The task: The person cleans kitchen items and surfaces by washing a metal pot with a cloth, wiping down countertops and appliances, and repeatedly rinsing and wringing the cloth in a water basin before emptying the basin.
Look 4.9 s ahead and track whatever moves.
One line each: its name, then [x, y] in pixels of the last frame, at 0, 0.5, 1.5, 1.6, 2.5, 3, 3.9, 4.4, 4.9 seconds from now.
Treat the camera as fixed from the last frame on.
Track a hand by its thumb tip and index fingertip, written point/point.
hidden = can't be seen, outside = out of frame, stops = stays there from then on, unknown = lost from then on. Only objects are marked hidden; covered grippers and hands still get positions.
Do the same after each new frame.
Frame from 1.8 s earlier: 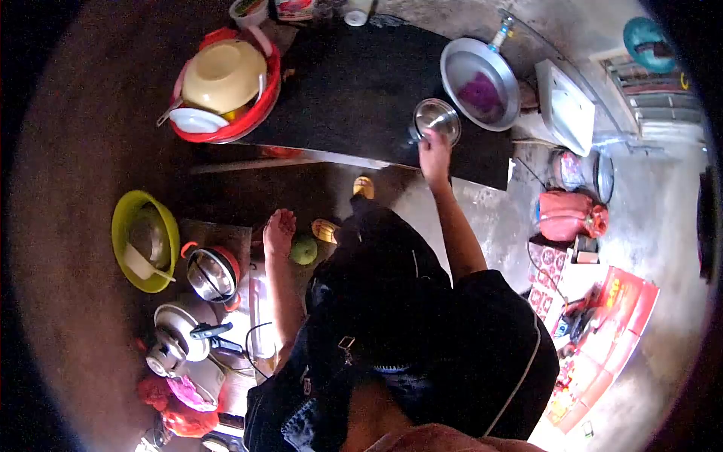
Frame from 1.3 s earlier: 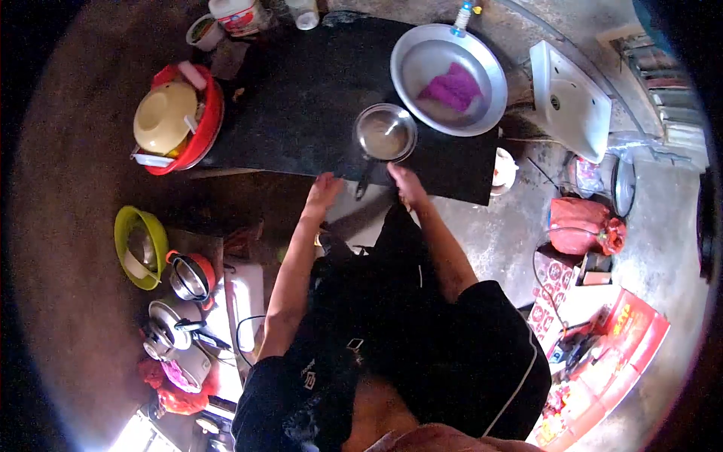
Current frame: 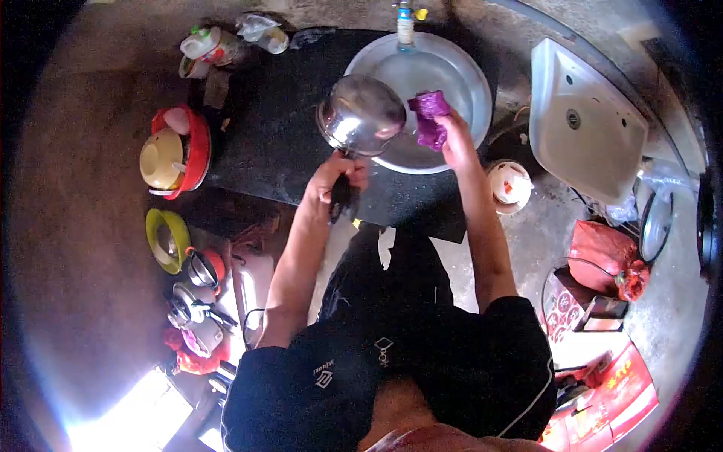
small steel saucepan with black handle: [361, 115] [401, 115] [371, 107] [355, 128] [138, 260] [144, 251] [147, 265] hidden hidden
purple cloth: [429, 118] [431, 101] [403, 141] [391, 152] hidden hidden [404, 138] [428, 114] [416, 116]
left hand: [354, 172]/[359, 156] [379, 178]/[393, 144] [401, 170]/[388, 132] [383, 186]/[379, 151] [247, 341]/[252, 338] [283, 343]/[290, 341] [264, 287]/[273, 285] [339, 239]/[347, 234] [405, 111]/[447, 125]
right hand: [437, 116]/[429, 103] [425, 89]/[421, 92] [405, 176]/[412, 155] [392, 188]/[404, 164] [166, 242]/[163, 231] [170, 239]/[169, 226] [418, 226]/[415, 219] [448, 110]/[460, 110] [422, 125]/[429, 115]

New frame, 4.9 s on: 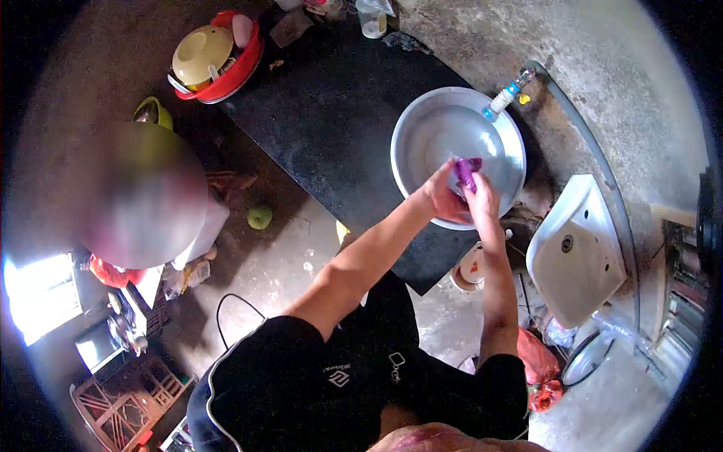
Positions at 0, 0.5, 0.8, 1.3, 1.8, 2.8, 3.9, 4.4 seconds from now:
purple cloth: [465, 173] [481, 182] [473, 168] [465, 171] [467, 179] [339, 244] [313, 407] [264, 372]
left hand: [455, 162]/[480, 194] [487, 166]/[495, 175] [476, 156]/[486, 151] [482, 188]/[482, 182] [460, 182]/[457, 173] [306, 234]/[316, 230] [327, 390]/[326, 385] [261, 368]/[260, 364]
right hand: [461, 183]/[471, 177] [488, 168]/[481, 165] [474, 158]/[467, 151] [452, 164]/[441, 149] [478, 160]/[469, 162] [357, 256]/[361, 248] [341, 407]/[342, 402] [302, 352]/[309, 349]

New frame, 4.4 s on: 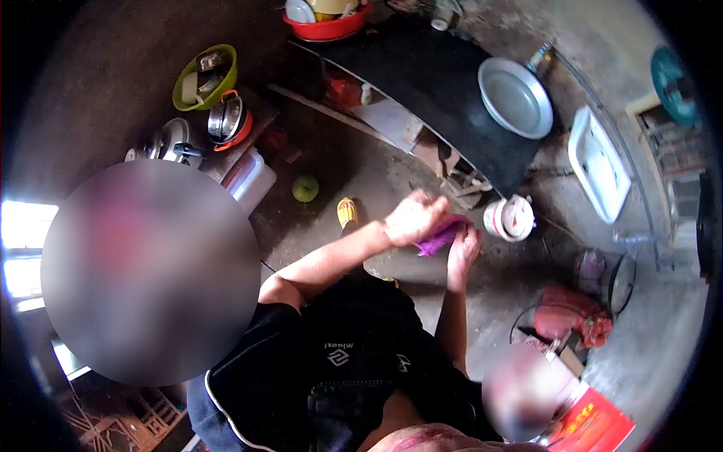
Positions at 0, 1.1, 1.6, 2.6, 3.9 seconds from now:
purple cloth: [441, 235] [357, 57] [390, 78] [401, 56] [433, 71]
left hand: [445, 221]/[445, 214] [331, 87]/[332, 86] [372, 37]/[376, 32] [392, 13]/[388, 12] [454, 37]/[452, 36]
right hand: [460, 222]/[462, 223] [332, 56]/[336, 46] [384, 74]/[377, 65] [390, 47]/[386, 42] [419, 59]/[425, 52]

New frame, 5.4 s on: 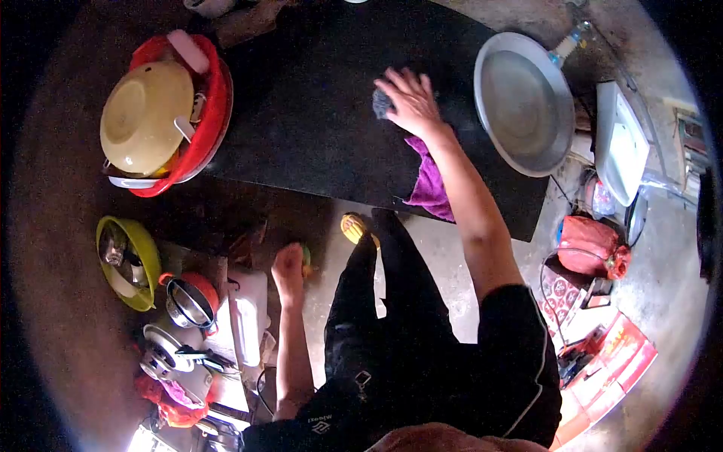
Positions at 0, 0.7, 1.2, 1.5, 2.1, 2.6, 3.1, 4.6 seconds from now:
purple cloth: [430, 181] [430, 181] [430, 181] [430, 181] [430, 181] [430, 181] [430, 181] [275, 114]
gray steel wool scrubber: [383, 103] [504, 116] [559, 103] hidden [647, 90] [569, 121] [552, 107] hidden
left hand: [297, 250]/[297, 250] [326, 260]/[326, 262] [301, 297]/[305, 302] [302, 303]/[305, 310] [289, 310]/[296, 312] [295, 314]/[297, 307] [299, 295]/[300, 291] [266, 211]/[265, 206]
right hand: [392, 101]/[386, 80] [510, 123]/[518, 110] [563, 104]/[554, 95] unknown

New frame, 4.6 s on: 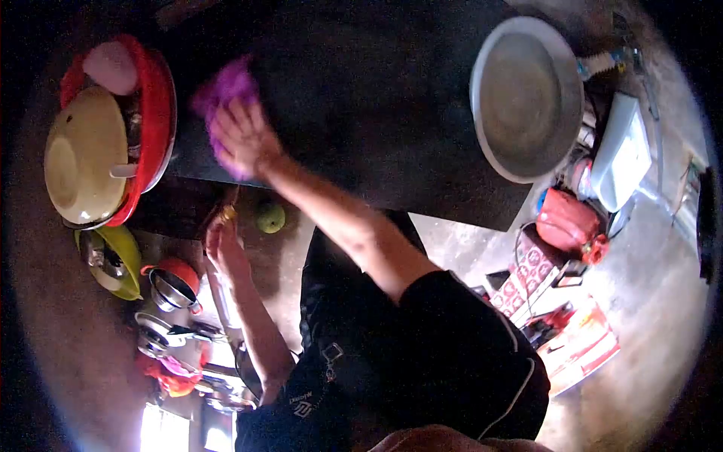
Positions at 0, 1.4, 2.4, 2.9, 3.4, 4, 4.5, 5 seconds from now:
purple cloth: [227, 107] [489, 209] [522, 175] [542, 121] [508, 102] [508, 81] [517, 90] [568, 117]
left hand: [228, 224]/[226, 218] [369, 181]/[358, 160] [486, 189]/[489, 177] [528, 121]/[521, 106] [526, 82]/[509, 88] [507, 73]/[520, 81] [540, 105]/[511, 94] [557, 103]/[555, 113]
right hand: [229, 141]/[229, 111] [487, 211]/[505, 213] [538, 159]/[535, 149] [571, 132]/[572, 118] [522, 87]/[513, 85] [533, 81]/[526, 84] [533, 81]/[535, 79] [604, 111]/[592, 111]

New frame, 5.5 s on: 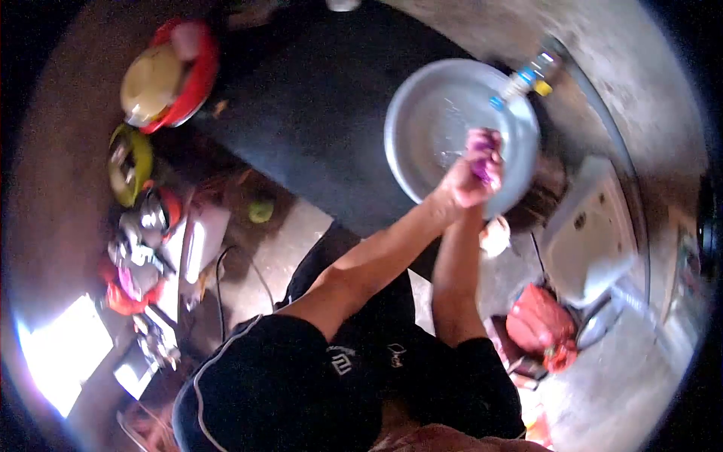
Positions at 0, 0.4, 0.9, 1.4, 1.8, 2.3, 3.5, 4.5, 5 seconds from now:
purple cloth: [483, 162] hidden hidden hidden hidden hidden [483, 169] [234, 229] [176, 269]
left hand: [491, 154]/[495, 143] [488, 141]/[498, 138] [483, 138]/[483, 135] [483, 148]/[491, 146] [493, 151]/[506, 146] [493, 183]/[489, 185] [476, 158]/[477, 162] [221, 245]/[225, 229] [180, 220]/[185, 220]
right hand: [489, 166]/[482, 144] [471, 138]/[475, 138] [498, 144]/[491, 120] [470, 150]/[460, 140] [520, 174]/[512, 151] [496, 136]/[489, 125] [493, 180]/[509, 157] [243, 197]/[246, 185] [143, 294]/[140, 287]

